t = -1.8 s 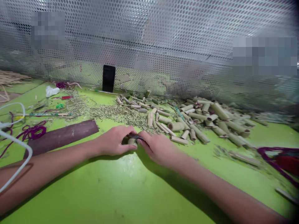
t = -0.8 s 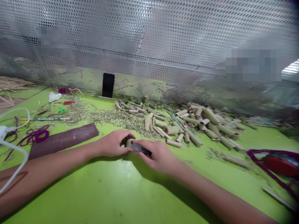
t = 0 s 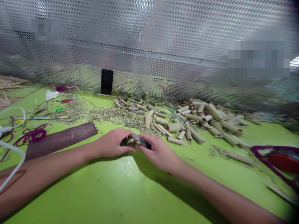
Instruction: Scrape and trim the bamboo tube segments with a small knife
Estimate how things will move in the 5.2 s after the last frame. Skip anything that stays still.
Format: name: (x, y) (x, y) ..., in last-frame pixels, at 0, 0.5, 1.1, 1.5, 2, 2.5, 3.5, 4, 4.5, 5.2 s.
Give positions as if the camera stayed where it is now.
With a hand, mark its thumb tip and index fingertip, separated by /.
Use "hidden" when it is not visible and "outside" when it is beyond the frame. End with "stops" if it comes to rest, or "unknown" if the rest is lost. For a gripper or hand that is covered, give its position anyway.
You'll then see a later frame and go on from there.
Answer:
small dark-handled knife: (142, 141) (141, 141) (153, 135) (157, 123) (152, 128) (136, 139) (136, 139) (136, 141) (139, 143) (138, 143)
right hand: (138, 145)/(138, 149) (139, 144)/(137, 147) (143, 135)/(144, 141) (150, 124)/(153, 128) (147, 129)/(148, 132) (137, 141)/(137, 146) (137, 141)/(137, 145) (138, 143)/(139, 147) (138, 144)/(141, 151) (138, 145)/(139, 150)

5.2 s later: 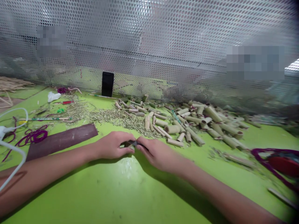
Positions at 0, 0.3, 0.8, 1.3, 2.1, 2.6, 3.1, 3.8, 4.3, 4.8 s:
small dark-handled knife: (138, 144) (139, 143) (142, 151) (140, 144) (153, 129) (137, 142) (134, 140) (137, 144) (141, 144) (140, 144)
left hand: (136, 152)/(136, 146) (134, 152)/(138, 136) (134, 153)/(137, 134) (133, 153)/(139, 136) (132, 152)/(137, 134) (133, 150)/(137, 134) (136, 151)/(136, 139) (135, 151)/(136, 136) (134, 152)/(138, 136) (134, 151)/(138, 136)
right hand: (138, 146)/(139, 151) (139, 145)/(139, 149) (139, 152)/(132, 151) (136, 148)/(137, 153) (144, 132)/(149, 135) (139, 141)/(140, 148) (136, 142)/(135, 145) (137, 145)/(138, 150) (138, 147)/(134, 149) (137, 145)/(134, 147)

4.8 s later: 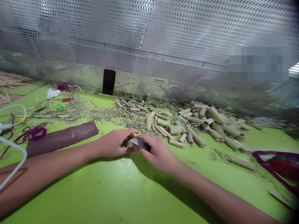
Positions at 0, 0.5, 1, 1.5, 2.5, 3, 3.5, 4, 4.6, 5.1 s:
small dark-handled knife: (142, 144) (151, 134) (139, 141) (135, 140) (142, 145) (139, 143) (149, 133) (140, 140) (135, 143) (137, 146)
left hand: (135, 151)/(140, 136) (134, 152)/(138, 134) (135, 153)/(137, 134) (134, 151)/(133, 140) (134, 152)/(139, 133) (134, 152)/(140, 135) (134, 151)/(138, 132) (134, 151)/(138, 132) (134, 152)/(132, 142) (135, 152)/(135, 144)
right hand: (138, 145)/(135, 147) (142, 136)/(146, 140) (140, 140)/(141, 146) (138, 143)/(137, 146) (140, 146)/(135, 144) (138, 146)/(134, 146) (146, 133)/(146, 136) (141, 140)/(141, 145) (136, 144)/(138, 148) (139, 146)/(140, 150)

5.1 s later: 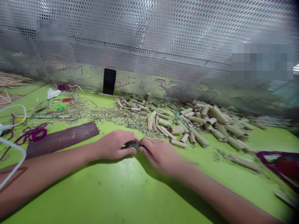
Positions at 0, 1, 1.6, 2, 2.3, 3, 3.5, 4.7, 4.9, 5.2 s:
left hand: (136, 153)/(136, 144) (134, 153)/(139, 137) (135, 153)/(133, 143) (135, 154)/(134, 145) (135, 154)/(137, 140) (135, 154)/(139, 134) (135, 155)/(140, 136) (136, 153)/(136, 138) (136, 153)/(133, 141) (136, 152)/(135, 143)
right hand: (140, 146)/(141, 150) (140, 142)/(141, 147) (136, 144)/(138, 148) (137, 145)/(138, 147) (140, 146)/(140, 150) (137, 148)/(136, 152) (137, 146)/(136, 150) (137, 142)/(136, 144) stops

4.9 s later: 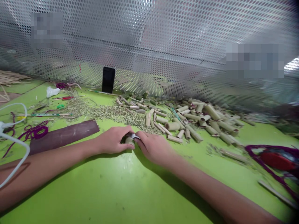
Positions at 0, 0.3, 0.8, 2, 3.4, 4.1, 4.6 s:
small dark-handled knife: (136, 137) (135, 138) (135, 139) (138, 140) (146, 133) (143, 144) (140, 135)
left hand: (135, 148)/(133, 137) (135, 147)/(134, 139) (134, 147)/(135, 141) (135, 148)/(139, 135) (134, 147)/(137, 130) stops
right hand: (136, 138)/(137, 142) (135, 139)/(136, 142) (135, 140)/(136, 143) (134, 143)/(134, 147) (142, 135)/(139, 132) (144, 142)/(131, 135) (140, 136)/(140, 139)

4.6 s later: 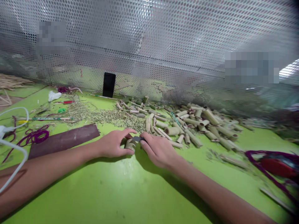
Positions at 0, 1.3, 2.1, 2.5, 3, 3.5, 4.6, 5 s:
small dark-handled knife: (140, 139) (136, 146) (135, 143) (136, 144) (142, 152) (141, 144) (136, 140) (135, 142)
left hand: (134, 154)/(138, 134) (135, 153)/(136, 141) (134, 153)/(133, 143) (135, 154)/(135, 144) (134, 152)/(138, 136) (136, 154)/(138, 139) (133, 151)/(137, 137) (134, 153)/(131, 141)
right hand: (140, 141)/(140, 144) (136, 147)/(137, 151) (136, 145)/(137, 148) (137, 147)/(137, 150) (138, 154)/(130, 147) (139, 147)/(136, 150) (139, 142)/(139, 146) (137, 144)/(138, 148)

